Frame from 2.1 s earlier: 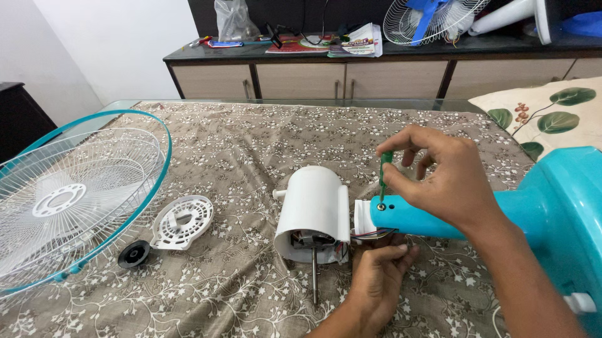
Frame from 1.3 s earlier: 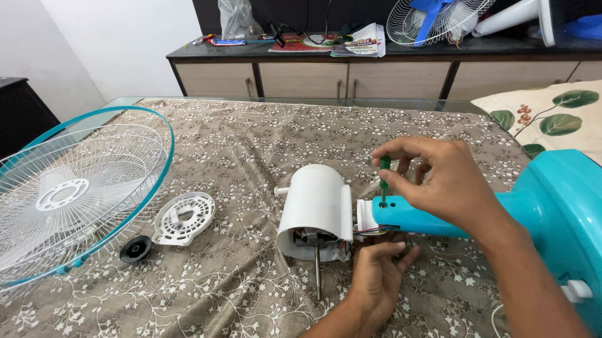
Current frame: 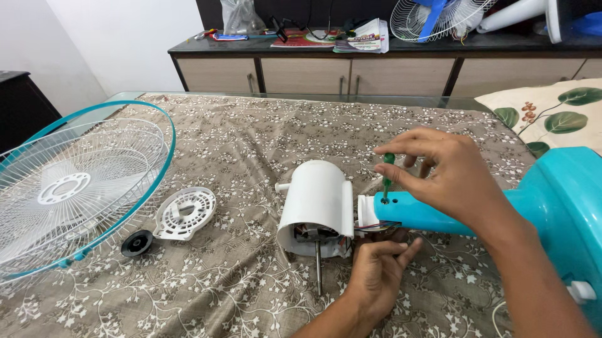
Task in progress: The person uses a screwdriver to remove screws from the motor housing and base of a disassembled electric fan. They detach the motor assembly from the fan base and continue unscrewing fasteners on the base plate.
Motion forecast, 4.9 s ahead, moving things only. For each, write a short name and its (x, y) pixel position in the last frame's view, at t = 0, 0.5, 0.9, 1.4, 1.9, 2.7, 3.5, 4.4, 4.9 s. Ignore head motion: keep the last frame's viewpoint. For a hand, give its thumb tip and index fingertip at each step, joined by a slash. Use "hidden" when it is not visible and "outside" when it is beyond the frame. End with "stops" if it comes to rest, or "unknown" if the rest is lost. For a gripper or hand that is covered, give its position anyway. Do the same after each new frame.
green-handled screwdriver: (388, 173) (391, 172) (392, 173) (391, 173) (428, 166) hidden (434, 157) (380, 249) (386, 269)
long silver bolt: (385, 201) (384, 200) (384, 200) (382, 200) (384, 199) (383, 199) (395, 169) (328, 237) (336, 251)
left hand: (403, 245)/(399, 217) (403, 245)/(401, 216) (406, 244)/(404, 220) (390, 230)/(389, 222) (405, 242)/(396, 229) (403, 244)/(401, 225) (383, 210)/(395, 197) (302, 225)/(304, 217) (319, 248)/(324, 237)
right hand: (381, 172)/(378, 154) (398, 171)/(385, 151) (386, 168)/(384, 155) (397, 169)/(386, 144) (407, 167)/(400, 169) (380, 197)/(382, 187) (397, 177)/(396, 159) (338, 245)/(339, 234) (351, 267)/(351, 253)

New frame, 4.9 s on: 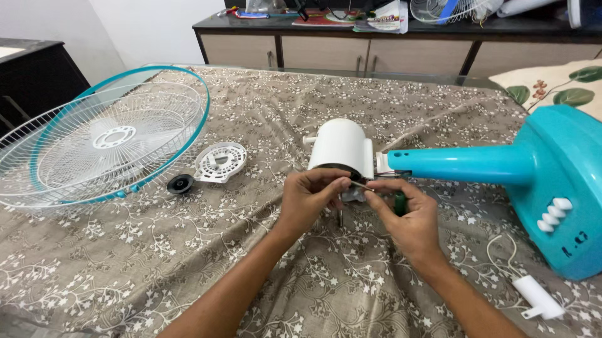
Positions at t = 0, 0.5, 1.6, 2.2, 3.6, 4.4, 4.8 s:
green-handled screwdriver: (400, 203) (381, 208) (370, 226) stops
long silver bolt: (358, 185) (358, 195) (354, 200) (354, 197) (359, 198) (357, 194) (365, 188)
left hand: (344, 182)/(348, 175) (353, 194)/(355, 188) (349, 203)/(351, 195) (347, 200)/(351, 192) (352, 197)/(353, 167) (352, 200)/(348, 165) (348, 201)/(349, 170)
right hand: (371, 198)/(371, 187) (364, 206)/(363, 190) (364, 206)/(359, 196) (362, 210)/(358, 198) (366, 206)/(364, 197) (368, 204)/(365, 194) (375, 199)/(373, 190)

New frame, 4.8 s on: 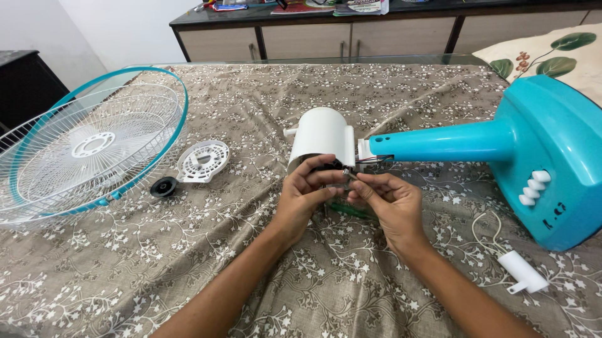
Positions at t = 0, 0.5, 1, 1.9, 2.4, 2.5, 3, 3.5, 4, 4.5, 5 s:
long silver bolt: (350, 175) (346, 177) (346, 178) (353, 173) (355, 171) (355, 171) (349, 174) (349, 177) (362, 167) (343, 180) (340, 174)
left hand: (333, 190)/(333, 158) (334, 199)/(336, 157) (336, 202)/(341, 154) (336, 201)/(340, 158) (336, 202)/(339, 157) (337, 201)/(340, 156) (338, 208)/(341, 148) (340, 211)/(344, 149) (340, 209)/(343, 150) (340, 208)/(341, 151) (332, 178)/(333, 166)
right hand: (360, 186)/(358, 177) (357, 187)/(355, 179) (356, 188)/(355, 180) (361, 184)/(361, 176) (362, 182)/(362, 175) (361, 183)/(362, 176) (359, 184)/(358, 177) (355, 187)/(356, 181) (367, 178)/(367, 174) (351, 189)/(350, 183) (350, 196)/(353, 175)

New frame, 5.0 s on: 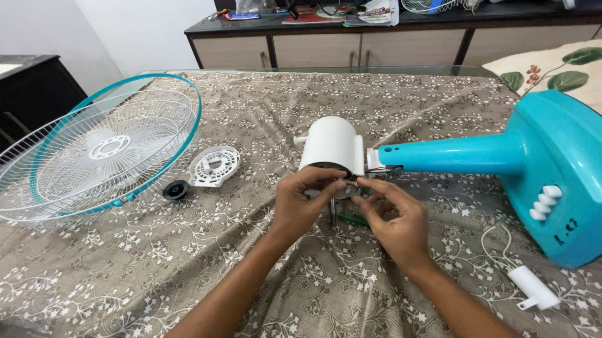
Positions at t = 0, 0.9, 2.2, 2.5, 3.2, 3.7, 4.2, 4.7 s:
teal fan base with neck: (530, 160) (530, 160) (530, 160) (531, 159) (534, 159) (536, 157) (546, 165) (538, 165)
left hand: (342, 186)/(343, 174) (222, 162)/(216, 160) (335, 184)/(322, 143) (337, 192)/(329, 149) (339, 193)/(333, 157) (331, 182)/(334, 154) (330, 176)/(336, 153) (333, 179)/(339, 151)
right hand: (359, 204)/(362, 184) (364, 196)/(365, 187) (410, 178)/(426, 159) (439, 161)/(445, 165) (457, 153)/(456, 157) (462, 155)/(459, 159) (470, 153)/(468, 158) (461, 151)/(460, 157)

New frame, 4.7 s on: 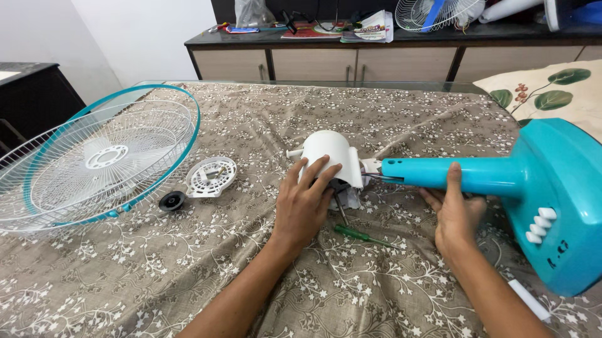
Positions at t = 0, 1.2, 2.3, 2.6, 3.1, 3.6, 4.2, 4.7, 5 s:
left hand: (330, 192)/(336, 165) (338, 196)/(339, 184) (338, 195)/(336, 176) (360, 197)/(362, 179) (356, 192)/(359, 180) stops
right hand: (454, 167)/(454, 173) (360, 200)/(367, 196) (371, 187)/(376, 187) (370, 188)/(374, 186) (367, 185)/(373, 181) (365, 192)/(367, 185) (367, 193)/(371, 184) (370, 193)/(373, 186) (372, 196)/(374, 182)

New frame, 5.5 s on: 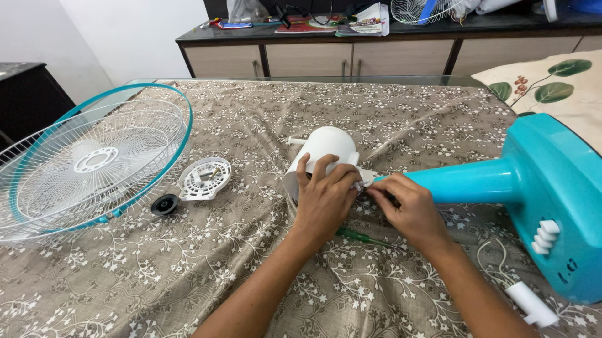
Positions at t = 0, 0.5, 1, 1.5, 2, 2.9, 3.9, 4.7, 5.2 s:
right hand: (370, 195)/(370, 187) (366, 201)/(370, 186) (372, 195)/(370, 187) (370, 192)/(370, 185) (367, 195)/(371, 183) (383, 187)/(389, 186) (374, 183)/(373, 171) (364, 191)/(366, 182) (387, 180)/(380, 172)

